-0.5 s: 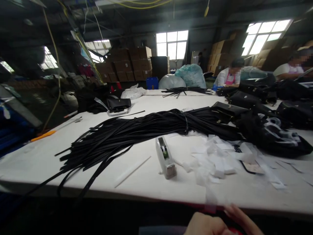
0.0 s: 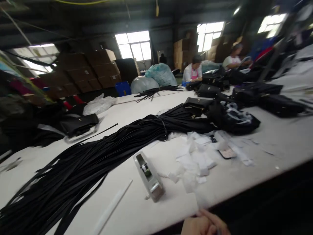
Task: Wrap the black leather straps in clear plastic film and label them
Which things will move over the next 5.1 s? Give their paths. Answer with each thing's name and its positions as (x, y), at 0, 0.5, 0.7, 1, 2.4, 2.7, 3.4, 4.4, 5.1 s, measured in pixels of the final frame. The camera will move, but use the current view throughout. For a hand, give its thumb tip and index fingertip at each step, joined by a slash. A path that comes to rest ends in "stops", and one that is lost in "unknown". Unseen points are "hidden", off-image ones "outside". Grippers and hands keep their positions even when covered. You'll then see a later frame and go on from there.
left hand: (219, 228)/outside outside outside outside outside outside outside outside outside

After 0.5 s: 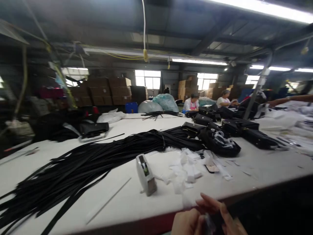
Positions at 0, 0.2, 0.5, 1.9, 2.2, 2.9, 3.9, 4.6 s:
black leather strap: hidden (254, 186) (243, 173) (236, 161) (247, 174) outside outside outside
clear plastic film sleeve: (209, 223) (211, 215) (214, 203) (235, 163) (245, 174) outside outside outside
left hand: (204, 220)/(205, 231) (212, 206)/(208, 222) (207, 194)/(206, 211) (234, 157)/(235, 166) (250, 187)/(249, 193) outside outside outside
right hand: (221, 203)/(202, 197) (216, 199)/(199, 185) (235, 174)/(209, 167) (240, 157)/(225, 154) (249, 163)/(239, 169) (234, 210)/(226, 205) outside outside

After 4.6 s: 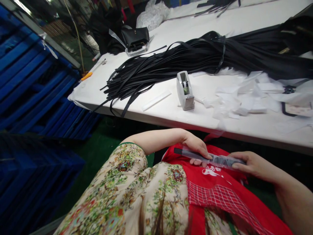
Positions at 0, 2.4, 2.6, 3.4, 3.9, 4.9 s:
black leather strap: (215, 160) (240, 124) (250, 147) (237, 113) (251, 144) (237, 110)
clear plastic film sleeve: (221, 161) (240, 124) (250, 147) (237, 113) (251, 144) (237, 110)
left hand: (212, 164)/(204, 167) (254, 137)/(253, 133) (258, 155)/(238, 151) (236, 92)/(264, 104) (258, 151)/(241, 152) (244, 114)/(241, 114)

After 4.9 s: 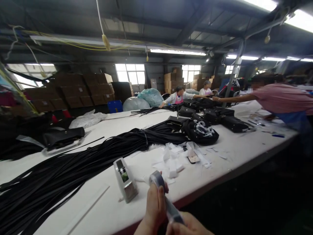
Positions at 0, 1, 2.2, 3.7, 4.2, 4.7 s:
black leather strap: (160, 186) (175, 216) outside hidden hidden outside
clear plastic film sleeve: (160, 186) (175, 216) outside hidden hidden outside
white paper label strip: hidden hidden hidden hidden (220, 154) (208, 152)
left hand: (163, 189)/(166, 186) (166, 193)/(176, 211) outside unknown

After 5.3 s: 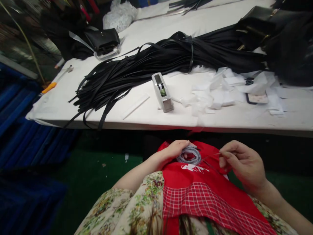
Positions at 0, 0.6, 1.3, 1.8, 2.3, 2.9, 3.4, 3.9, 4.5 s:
black leather strap: (189, 155) (188, 155) (188, 157) (191, 160) (196, 162) (191, 158) (194, 159) (189, 159) (176, 143)
clear plastic film sleeve: (189, 155) (188, 155) (188, 157) (191, 160) (196, 162) (191, 158) (194, 159) (189, 159) (176, 143)
white paper label strip: (217, 154) (192, 152) (197, 163) (194, 154) (195, 153) (192, 151) (195, 154) (193, 151) (176, 142)
left hand: (192, 142)/(196, 148) (192, 142)/(196, 149) (192, 143)/(196, 148) (193, 149)/(195, 155) (198, 153)/(196, 162) (193, 148)/(186, 148) (197, 154)/(192, 149) (197, 158)/(195, 154) (174, 147)/(176, 139)
right hand: (218, 153)/(218, 155) (197, 153)/(195, 155) (197, 168)/(198, 169) (194, 152)/(195, 154) (191, 144)/(194, 152) (196, 147)/(198, 154) (195, 153)/(194, 156) (199, 153)/(187, 149) (172, 100)/(171, 101)

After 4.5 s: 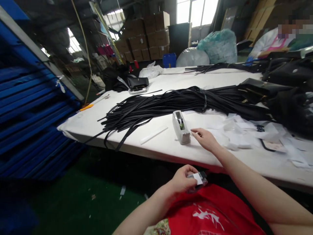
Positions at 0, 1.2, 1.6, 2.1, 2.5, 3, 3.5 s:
black leather strap: (198, 180) (191, 164) (191, 164) (194, 165) (195, 165) (207, 173) (199, 165)
clear plastic film sleeve: (197, 180) (190, 166) (190, 165) (192, 166) (193, 167) (206, 173) (197, 165)
white paper label strip: (198, 178) (193, 163) (193, 163) (195, 164) (195, 165) (210, 174) (200, 167)
left hand: (197, 184)/(197, 175) (195, 169)/(192, 161) (194, 169)/(192, 161) (196, 169)/(194, 162) (199, 167)/(194, 163) (209, 179)/(208, 169) (208, 176)/(195, 156)
right hand: (193, 135)/(191, 135) (194, 167)/(198, 174) (198, 171)/(197, 175) (198, 172)/(200, 178) (197, 170)/(200, 179) (198, 171)/(200, 173) (209, 176)/(201, 167)

